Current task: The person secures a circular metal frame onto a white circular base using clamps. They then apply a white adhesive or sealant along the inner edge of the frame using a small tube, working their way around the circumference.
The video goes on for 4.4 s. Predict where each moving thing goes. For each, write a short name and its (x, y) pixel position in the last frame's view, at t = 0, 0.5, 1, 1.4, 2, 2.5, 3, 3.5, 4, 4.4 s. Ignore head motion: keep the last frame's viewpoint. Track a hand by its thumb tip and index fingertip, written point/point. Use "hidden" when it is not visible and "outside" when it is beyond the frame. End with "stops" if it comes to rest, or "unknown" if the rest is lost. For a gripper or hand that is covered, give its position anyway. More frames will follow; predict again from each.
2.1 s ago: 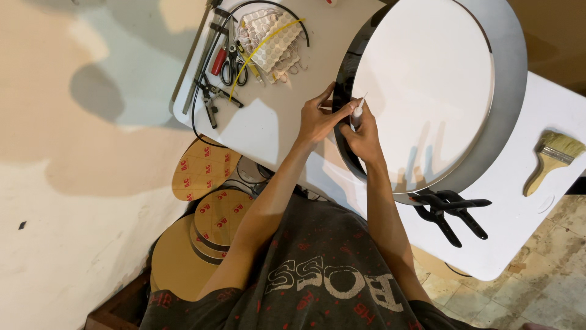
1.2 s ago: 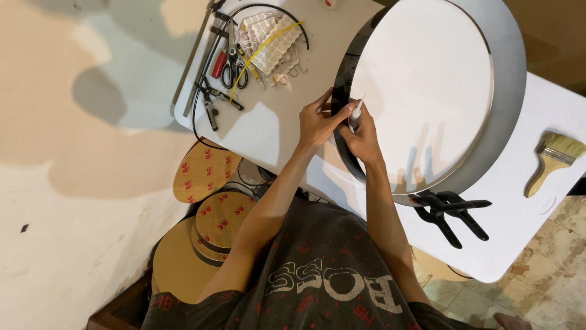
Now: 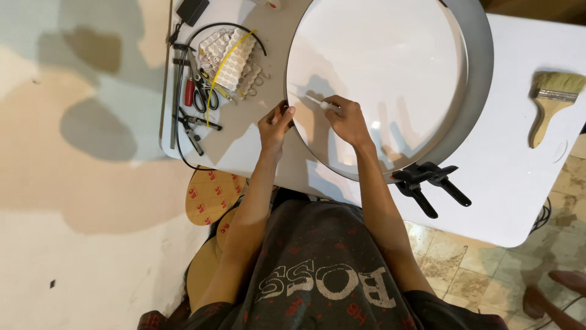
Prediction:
small white glue bottle: (328, 106) (323, 98) (318, 93) (318, 93) (317, 94) (318, 94) (317, 107) (345, 109) (350, 142) (379, 143)
round dark frame with white base and attached clamps: (385, 78) (383, 77) (389, 78) (389, 77) (388, 80) (388, 78) (387, 80) (381, 79) (371, 82) (370, 80)
left hand: (292, 110)/(284, 108) (286, 110)/(279, 105) (293, 106)/(285, 101) (294, 106)/(285, 101) (293, 107)/(283, 102) (293, 106)/(283, 102) (295, 108)/(280, 104) (294, 109)/(271, 103) (294, 104)/(276, 99) (293, 103)/(286, 103)
right hand: (330, 110)/(324, 102) (319, 104)/(312, 97) (317, 99)/(310, 95) (316, 96)/(310, 93) (318, 99)/(311, 94) (318, 98)/(311, 94) (315, 109)/(309, 106) (341, 117)/(336, 104) (343, 146)/(340, 142) (366, 140)/(368, 144)

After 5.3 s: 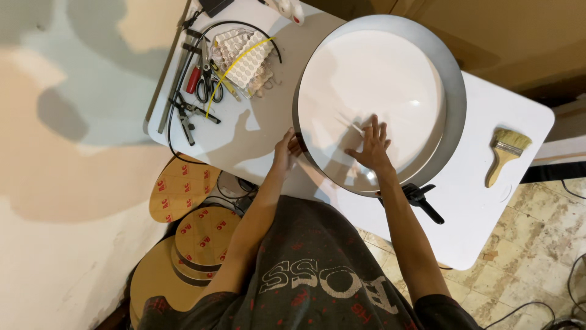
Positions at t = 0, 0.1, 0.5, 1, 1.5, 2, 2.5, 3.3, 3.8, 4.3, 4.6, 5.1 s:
small white glue bottle: (363, 133) (364, 131) (381, 113) (372, 130) (320, 117) (326, 111) (326, 114) (316, 117) stops
left hand: (293, 126)/(298, 131) (294, 127)/(295, 130) (301, 139)/(308, 144) (297, 131)/(298, 131) (293, 112)/(304, 116) (305, 113)/(307, 100) (309, 116)/(298, 95) (317, 123)/(297, 100) stops
right hand: (344, 153)/(362, 133) (348, 150)/(365, 130) (358, 127)/(384, 115) (342, 138)/(381, 126) (295, 134)/(316, 119) (311, 119)/(321, 111) (313, 129)/(321, 116) (307, 134)/(302, 120) (306, 136)/(300, 120) (308, 137)/(304, 119) (308, 135)/(303, 118) (304, 137)/(298, 118)

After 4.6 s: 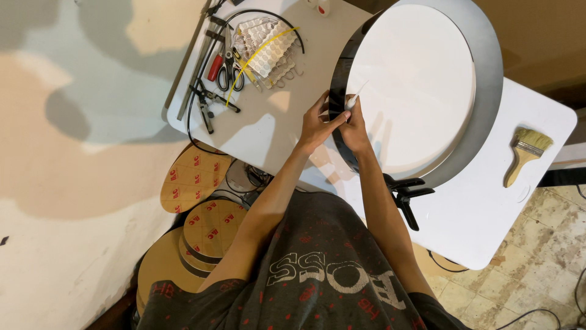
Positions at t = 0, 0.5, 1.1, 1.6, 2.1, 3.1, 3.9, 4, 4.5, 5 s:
small white glue bottle: (351, 104) (350, 102) (350, 102) (348, 102) (396, 119) (378, 97) (363, 86) stops
right hand: (337, 123)/(336, 104) (335, 124)/(332, 103) (334, 123)/(332, 102) (334, 122)/(335, 103) (386, 128)/(385, 126) (377, 102)/(370, 93) (364, 90)/(356, 84) stops

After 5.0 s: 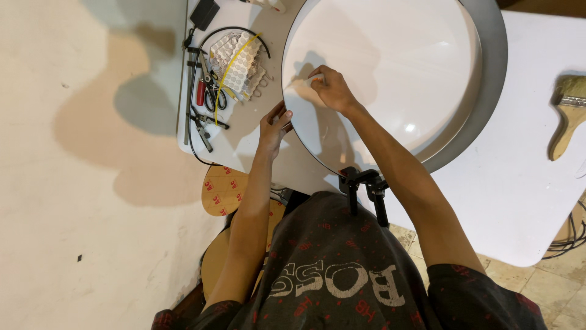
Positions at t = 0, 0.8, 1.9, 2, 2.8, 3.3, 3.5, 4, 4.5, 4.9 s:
small white glue bottle: (316, 80) (316, 88) (372, 67) (374, 105) (251, 270) (315, 128) (370, 113) (407, 109) (396, 143) (334, 115)
round dark frame with white base and attached clamps: (388, 75) (388, 77) (386, 79) (381, 82) (367, 86) (358, 79) (364, 78) (373, 80) (382, 96) (364, 105)
left hand: (294, 110)/(287, 101) (293, 112)/(287, 103) (297, 116)/(289, 106) (294, 118)/(291, 113) (290, 116)/(288, 114) (284, 104)/(289, 94) (291, 111)/(302, 106) (303, 129)/(290, 109) (293, 108)/(297, 101) (285, 115)/(292, 108)
right hand: (317, 84)/(311, 79) (316, 93)/(310, 88) (380, 81)/(358, 76) (360, 127)/(376, 69) outside/(301, 238) (307, 134)/(305, 120) (353, 115)/(356, 119) (383, 138)/(406, 106) (363, 162)/(400, 140) (317, 127)/(328, 117)

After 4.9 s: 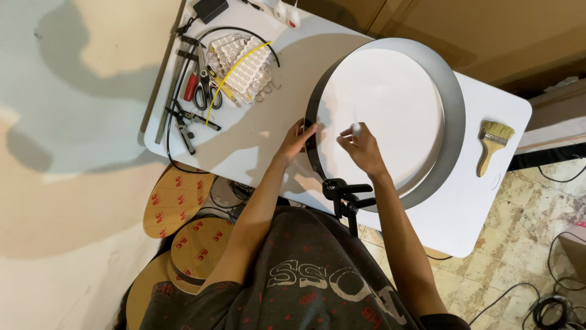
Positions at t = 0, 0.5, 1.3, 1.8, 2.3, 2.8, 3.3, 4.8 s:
small white glue bottle: (356, 129) (326, 120) stops
left hand: (317, 123)/(306, 119) (317, 126)/(310, 119) (317, 126)/(305, 111) (321, 127)/(307, 109) (322, 126)/(304, 109) (322, 126)/(305, 110) (324, 123)/(307, 106) (324, 123)/(307, 104)
right hand: (339, 138)/(348, 130) (314, 133)/(322, 121) (308, 134)/(310, 120) (312, 137)/(312, 119) (313, 134)/(312, 114) (311, 133)/(329, 108) (313, 134)/(326, 106) (313, 134)/(312, 116)

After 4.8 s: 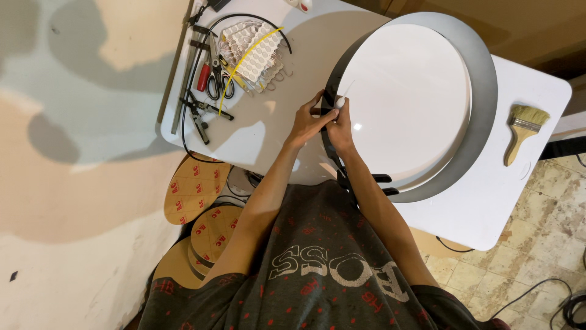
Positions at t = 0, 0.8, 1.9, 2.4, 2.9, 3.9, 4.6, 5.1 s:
small white glue bottle: (340, 103) (383, 112) (361, 89) (360, 87) (360, 87) (405, 121) (388, 119) (360, 91)
left hand: (340, 109)/(323, 90) (341, 108)/(325, 94) (337, 103)/(321, 96) (338, 102)/(320, 96) (337, 102)/(319, 96) (337, 103)/(322, 101) (339, 107)/(325, 104) (340, 113)/(325, 110)
right hand: (329, 121)/(328, 102) (384, 116)/(376, 108) (360, 88)/(353, 86) (357, 86)/(352, 85) (358, 87)/(352, 87) (403, 126)/(407, 121) (381, 128)/(395, 120) (344, 103)/(355, 96)

